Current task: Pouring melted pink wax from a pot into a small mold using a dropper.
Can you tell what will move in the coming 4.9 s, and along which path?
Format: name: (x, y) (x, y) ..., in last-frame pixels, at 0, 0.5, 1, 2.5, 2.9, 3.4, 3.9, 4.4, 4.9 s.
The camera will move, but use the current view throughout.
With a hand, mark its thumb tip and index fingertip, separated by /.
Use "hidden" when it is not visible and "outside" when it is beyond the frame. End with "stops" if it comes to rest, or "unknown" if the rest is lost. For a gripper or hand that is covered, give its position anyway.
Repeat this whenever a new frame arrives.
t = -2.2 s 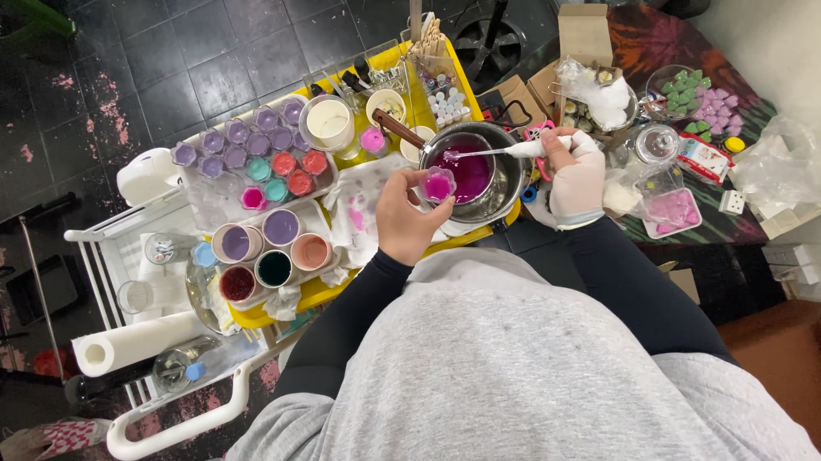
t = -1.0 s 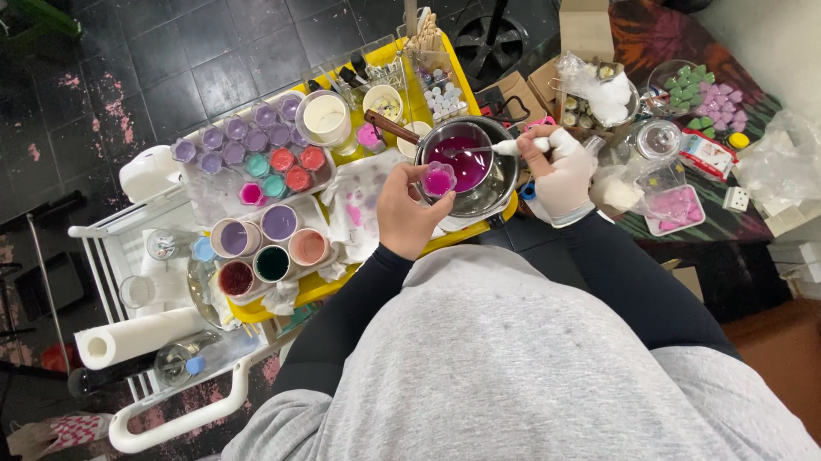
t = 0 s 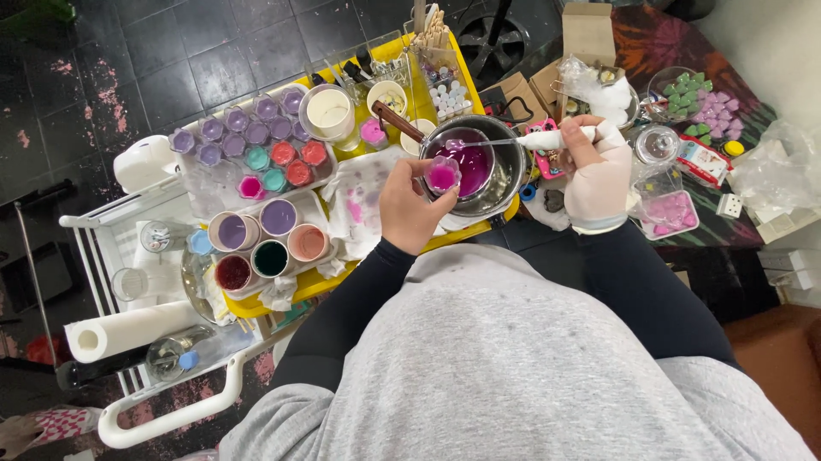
small clear flower-shaped mold: (441, 175) (453, 177) (434, 184) (445, 195) (440, 202) (440, 209) stops
thin metal spoon with white wrapped handle: (525, 140) (523, 173) (503, 150) (513, 193) (490, 237) (483, 246) stops
left hand: (453, 190)/(431, 168) (464, 191)/(442, 169) (446, 198)/(422, 176) (456, 211)/(434, 186) (451, 217)/(427, 193) (452, 225)/(426, 200) stops
right hand: (572, 123)/(569, 125) (556, 180)/(562, 173) (524, 147)/(527, 143) (553, 195)/(554, 190) (506, 265)/(503, 266) (499, 281)/(489, 281) (495, 273)/(490, 276) stops

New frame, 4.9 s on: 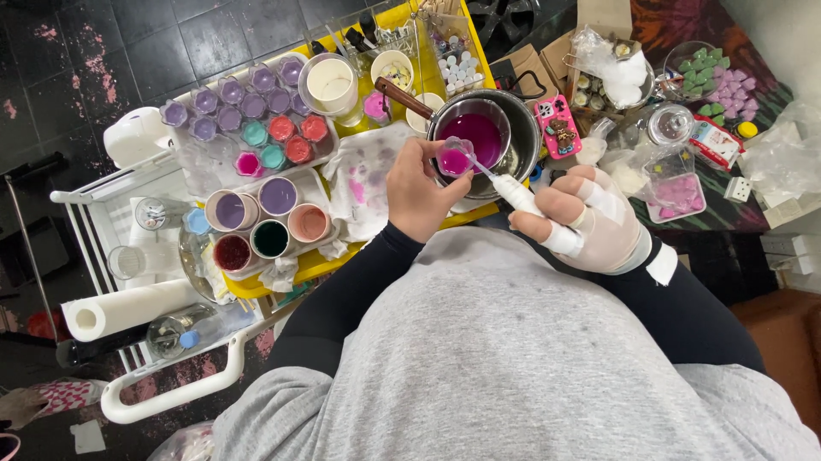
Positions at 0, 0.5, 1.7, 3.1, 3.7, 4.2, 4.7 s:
small clear flower-shaped mold: (455, 158) (458, 156) (453, 147) (448, 144) (435, 146) (452, 144) (477, 141)
thin metal spoon with white wrapped handle: (504, 186) (506, 180) (499, 170) (537, 123) (524, 118) (553, 104) (552, 135)
left hand: (467, 174)/(441, 149) (468, 172)/(441, 148) (462, 165)/(438, 137) (460, 161)/(437, 136) (450, 161)/(423, 140) (464, 160)/(439, 136) (488, 157)/(465, 134)
right hand: (523, 217)/(513, 219) (530, 212)/(516, 209) (517, 202)/(509, 204) (567, 119)/(570, 118) (558, 98)/(557, 100) (602, 83)/(600, 87) (591, 135)/(592, 133)

